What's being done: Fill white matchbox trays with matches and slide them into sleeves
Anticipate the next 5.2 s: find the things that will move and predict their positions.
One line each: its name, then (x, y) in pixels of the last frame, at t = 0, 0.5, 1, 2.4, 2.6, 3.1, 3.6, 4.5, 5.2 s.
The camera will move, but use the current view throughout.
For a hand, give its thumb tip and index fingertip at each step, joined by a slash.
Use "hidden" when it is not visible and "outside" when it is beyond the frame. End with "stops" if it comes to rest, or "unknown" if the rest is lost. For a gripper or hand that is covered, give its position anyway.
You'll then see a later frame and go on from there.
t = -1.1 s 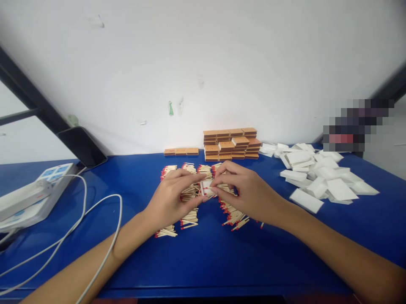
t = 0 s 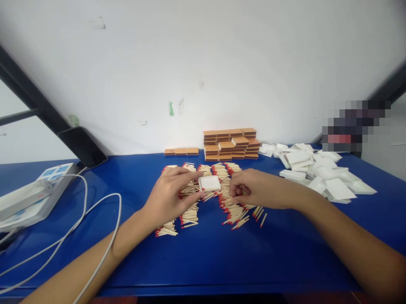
right hand: (240, 200)/(238, 203) (239, 198)/(241, 200) (233, 192)/(239, 195) (219, 181)/(217, 184) (217, 183)/(215, 185) (243, 201)/(242, 205) stops

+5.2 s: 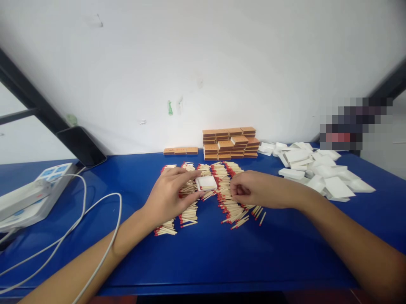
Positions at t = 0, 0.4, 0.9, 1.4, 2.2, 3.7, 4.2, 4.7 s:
white matchbox tray: (206, 183) (207, 183) (207, 184) (210, 191) (207, 183) (205, 183) (205, 183) (210, 190)
left hand: (203, 193)/(203, 174) (204, 193)/(203, 174) (204, 194)/(204, 175) (208, 203)/(208, 179) (204, 194)/(203, 173) (203, 193)/(202, 174) (203, 193)/(202, 173) (208, 200)/(207, 178)
right hand: (242, 200)/(241, 202) (243, 199)/(243, 202) (242, 196)/(245, 197) (218, 191)/(220, 192) (231, 192)/(235, 194) (222, 187)/(223, 192) (228, 182)/(234, 186) (218, 188)/(221, 193)

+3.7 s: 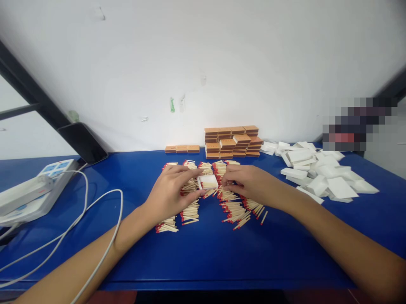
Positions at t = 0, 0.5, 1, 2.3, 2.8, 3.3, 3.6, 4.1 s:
white matchbox tray: (207, 182) (207, 181) (212, 188) (206, 178) (206, 180) (206, 181) (214, 191) (209, 182)
left hand: (204, 191)/(204, 172) (204, 192)/(204, 172) (210, 199)/(209, 176) (204, 188)/(200, 171) (203, 189)/(201, 172) (204, 190)/(202, 173) (211, 202)/(212, 178) (206, 192)/(205, 173)
right hand: (224, 185)/(225, 190) (230, 181)/(236, 185) (220, 187)/(223, 191) (233, 194)/(239, 197) (244, 198)/(243, 202) (237, 193)/(241, 194) (222, 189)/(226, 191) (233, 192)/(236, 195)

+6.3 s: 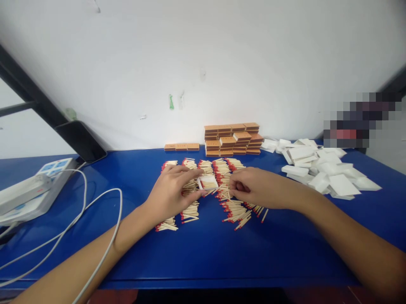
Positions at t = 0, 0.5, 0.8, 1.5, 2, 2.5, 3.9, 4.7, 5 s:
white matchbox tray: (208, 182) (208, 183) (208, 182) (212, 188) (207, 180) (208, 181) (213, 190) (208, 180) (212, 188)
left hand: (205, 192)/(204, 173) (205, 192)/(204, 173) (205, 192)/(205, 174) (210, 199)/(210, 175) (206, 190)/(204, 170) (206, 191)/(205, 171) (213, 203)/(214, 179) (207, 190)/(205, 170) (210, 198)/(209, 176)
right hand: (232, 192)/(239, 195) (231, 194)/(241, 199) (235, 195)/(241, 198) (219, 188)/(221, 190) (233, 195)/(239, 197) (238, 196)/(239, 200) (216, 190)/(218, 191) (237, 191)/(240, 194) (228, 185)/(233, 188)

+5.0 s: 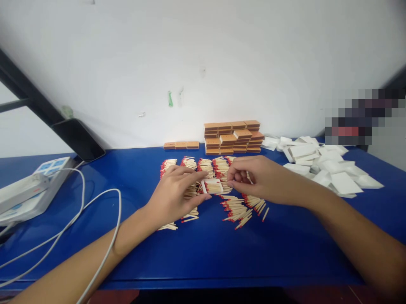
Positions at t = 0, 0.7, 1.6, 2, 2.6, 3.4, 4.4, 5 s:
white matchbox tray: (213, 187) (214, 189) (208, 175) (208, 176) (207, 179) (207, 177) (214, 187) (216, 189)
left hand: (210, 197)/(209, 174) (213, 200)/(212, 176) (206, 187)/(202, 167) (207, 186)/(203, 168) (205, 189)/(203, 169) (206, 186)/(203, 169) (213, 198)/(211, 175) (214, 201)/(214, 177)
right hand: (229, 183)/(234, 186) (227, 189)/(229, 191) (230, 183)/(235, 187) (237, 192)/(237, 198) (232, 184)/(237, 188) (234, 186)/(235, 191) (222, 184)/(225, 187) (219, 183)/(227, 185)

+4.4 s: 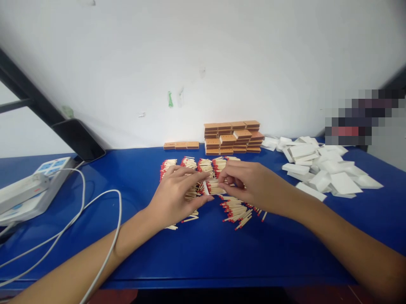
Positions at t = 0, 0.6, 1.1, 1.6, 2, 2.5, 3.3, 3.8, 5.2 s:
white matchbox tray: (214, 187) (216, 189) (206, 174) (206, 176) (206, 176) (207, 180) (206, 179) (206, 179) (212, 185)
left hand: (212, 199)/(210, 175) (214, 201)/(213, 177) (205, 184)/(200, 166) (206, 186)/(201, 169) (206, 186)/(201, 169) (206, 190)/(202, 171) (207, 188)/(203, 170) (207, 189)/(203, 170) (210, 195)/(207, 175)
right hand: (222, 184)/(225, 188) (219, 183)/(226, 185) (233, 189)/(230, 194) (234, 191)/(236, 194) (236, 192)/(237, 195) (233, 181)/(240, 185) (230, 189)/(233, 193) (234, 187)/(236, 190) (222, 185)/(225, 189)

